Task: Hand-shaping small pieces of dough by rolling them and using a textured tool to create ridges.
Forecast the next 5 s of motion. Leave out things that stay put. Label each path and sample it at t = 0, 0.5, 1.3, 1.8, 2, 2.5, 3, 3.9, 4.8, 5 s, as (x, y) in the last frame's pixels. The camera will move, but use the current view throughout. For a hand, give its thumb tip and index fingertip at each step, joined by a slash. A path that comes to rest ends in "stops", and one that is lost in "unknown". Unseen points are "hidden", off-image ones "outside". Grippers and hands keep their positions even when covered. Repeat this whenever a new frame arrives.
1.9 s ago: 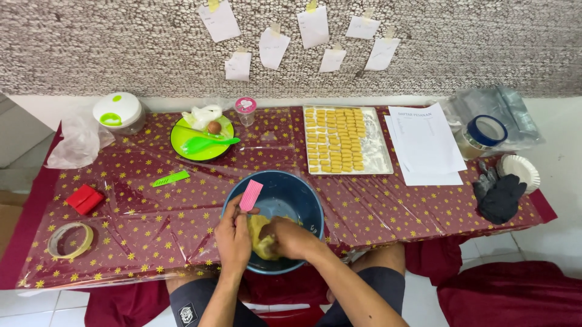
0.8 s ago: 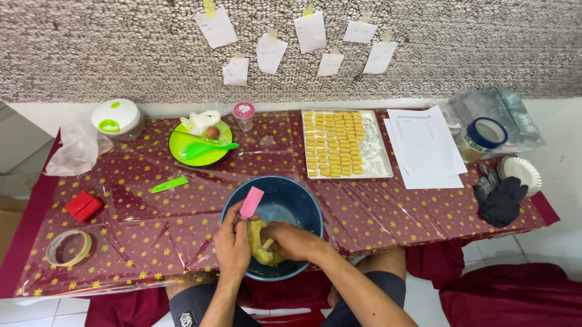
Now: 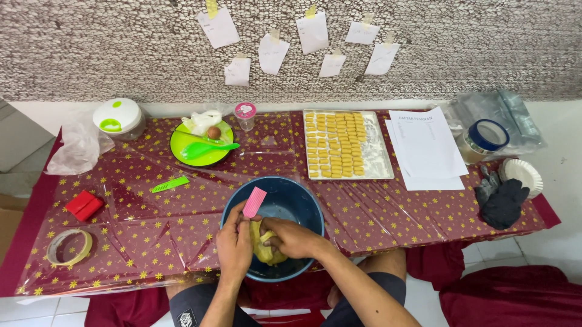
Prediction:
pink ridged plastic paddle: (254, 203) (255, 202) (254, 202) (255, 201) (253, 200) (246, 191) (264, 187) hidden (251, 174) (248, 173)
left hand: (244, 220)/(250, 201) (245, 219)/(249, 201) (245, 219)/(250, 201) (246, 219)/(251, 201) (244, 217)/(248, 200) (255, 204)/(267, 201) (272, 214)/(285, 203) (269, 197)/(286, 186) (233, 185)/(268, 183) (221, 204)/(276, 183)
right hand: (270, 242)/(262, 234) (267, 241)/(261, 231) (276, 247)/(272, 247) (288, 257)/(281, 258) (296, 255)/(272, 251) (271, 238)/(268, 227) (258, 266)/(236, 221) (252, 257)/(230, 186) (236, 254)/(215, 199) (244, 284)/(208, 211)

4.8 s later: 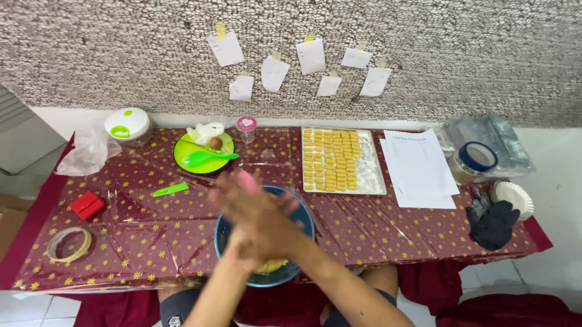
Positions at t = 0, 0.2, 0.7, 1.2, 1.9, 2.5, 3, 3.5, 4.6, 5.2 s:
pink ridged plastic paddle: (247, 182) (244, 180) (240, 186) (252, 186) (255, 189) (251, 189) (260, 191) (272, 194) (235, 204) (264, 216)
left hand: (230, 191)/(263, 191) (217, 207)/(269, 190) (242, 212)/(273, 201) (222, 214)/(271, 208) (252, 204)/(272, 201) (243, 213)/(265, 196) (248, 215)/(274, 204) (254, 216)/(279, 211) (247, 216)/(256, 211) (255, 234)/(266, 238)
right hand: (227, 252)/(211, 200) (232, 280)/(204, 210) (224, 282)/(198, 225) (230, 278)/(204, 228) (219, 288)/(194, 220) (229, 283)/(203, 218) (233, 263)/(213, 200) (224, 269)/(211, 209) (253, 240)/(249, 225) (261, 235)/(255, 227)

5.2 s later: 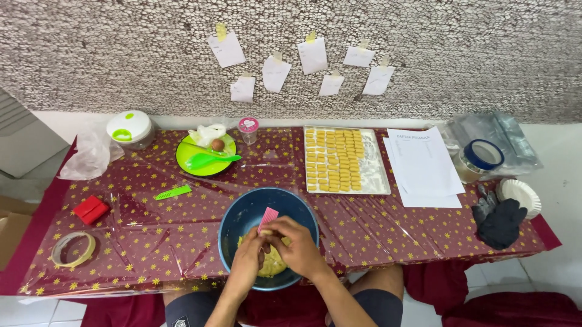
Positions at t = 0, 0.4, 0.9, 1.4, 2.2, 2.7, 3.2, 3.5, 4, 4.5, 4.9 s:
pink ridged plastic paddle: (268, 218) (272, 222) (277, 222) (272, 219) (280, 223) (278, 220) (256, 210) (259, 213) (271, 218) (275, 217) (279, 219)
small piece of yellow dough: (264, 233) (267, 231) (268, 233) (268, 228) (275, 230) (271, 230) (255, 218) (259, 221) (268, 226) (269, 226) (272, 229)
left hand: (260, 236)/(271, 240) (263, 231)/(270, 245) (271, 237)/(271, 252) (263, 228)/(276, 236) (269, 231)/(271, 245) (273, 235)/(280, 237) (250, 222)/(265, 218) (251, 223)/(265, 228) (261, 224)/(268, 237) (269, 231)/(276, 234) (277, 235)/(283, 234)
right hand: (266, 237)/(260, 229) (268, 236)/(271, 207) (270, 228)/(271, 215) (294, 211)/(312, 187) (273, 237)/(273, 211) (275, 228)/(272, 207) (273, 256)/(273, 264) (272, 225)/(272, 209) (270, 231)/(271, 206) (274, 228)/(272, 209) (273, 226)/(274, 212)

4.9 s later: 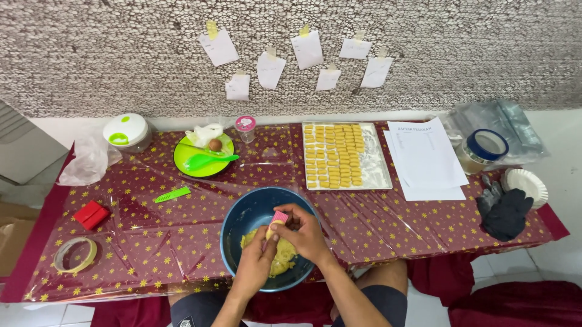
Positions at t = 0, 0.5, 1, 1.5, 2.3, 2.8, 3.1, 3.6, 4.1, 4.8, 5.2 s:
left hand: (276, 235)/(283, 234) (273, 232)/(277, 242) (275, 231)/(278, 242) (271, 232)/(274, 241) (278, 235)/(283, 238) (270, 229)/(275, 240) (265, 230)/(275, 236) (275, 231)/(277, 247) (276, 233)/(283, 240) stops
right hand: (272, 227)/(273, 212) (274, 227)/(272, 213) (275, 225)/(270, 213) (273, 234)/(268, 211) (273, 225)/(271, 219) (275, 225)/(270, 211) (348, 197)/(369, 186) (280, 225)/(278, 217) (279, 224)/(276, 219) stops

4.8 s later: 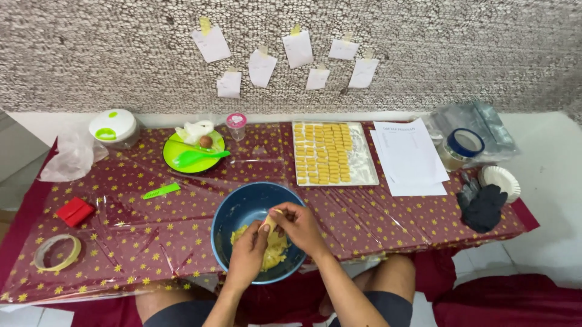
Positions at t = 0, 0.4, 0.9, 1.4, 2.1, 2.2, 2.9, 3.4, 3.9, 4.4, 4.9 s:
pink ridged plastic paddle: (275, 215) (273, 214) (274, 217) (273, 217) (264, 220) stops
small piece of yellow dough: (270, 222) (269, 222) (269, 223) (270, 223) (264, 220) (262, 219) (261, 218) (261, 212) (261, 218) (259, 213) (262, 212)
left hand: (267, 226)/(271, 238) (268, 225)/(272, 235) (269, 227)/(270, 239) (267, 225)/(270, 240) (258, 224)/(258, 242) (256, 222)/(262, 235) (255, 220)/(259, 234) (251, 218)/(262, 225) (245, 219)/(258, 216) (248, 217)/(253, 233) (252, 216)/(260, 231)
right hand: (272, 215)/(267, 214) (271, 215)/(265, 213) (272, 214)/(270, 219) (271, 213)/(272, 221) (266, 217)/(265, 223) (262, 234)/(258, 232) (265, 213)/(262, 209) (258, 223)/(256, 207) (258, 219)/(261, 215) (255, 230)/(258, 198) (257, 228)/(260, 202)

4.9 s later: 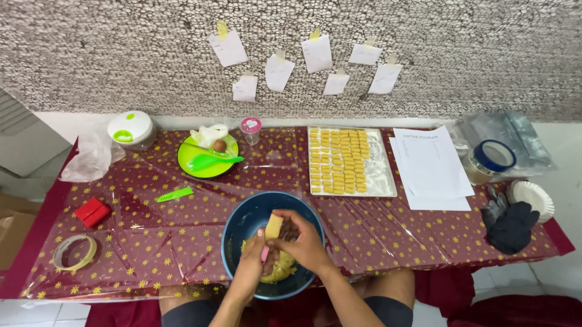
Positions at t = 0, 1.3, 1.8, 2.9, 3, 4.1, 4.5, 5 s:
pink ridged plastic paddle: (271, 233) (280, 224) (283, 224) (282, 229) (281, 230) (278, 236) stops
small piece of yellow dough: (274, 226) (283, 221) (286, 221) (288, 220) (288, 219) (286, 228) stops
left hand: (263, 231)/(271, 246) (270, 245)/(279, 229) (273, 240)/(283, 234) (274, 240)/(281, 244) (273, 240)/(278, 247) (269, 244)/(276, 251) (267, 246)/(271, 255) (267, 246)/(271, 254)
right hand: (268, 243)/(272, 215) (273, 233)/(281, 210) (275, 232)/(283, 210) (279, 228)/(285, 208) (279, 225)/(285, 209) (283, 219)/(283, 210) (283, 219)/(282, 212) (283, 218)/(279, 212)

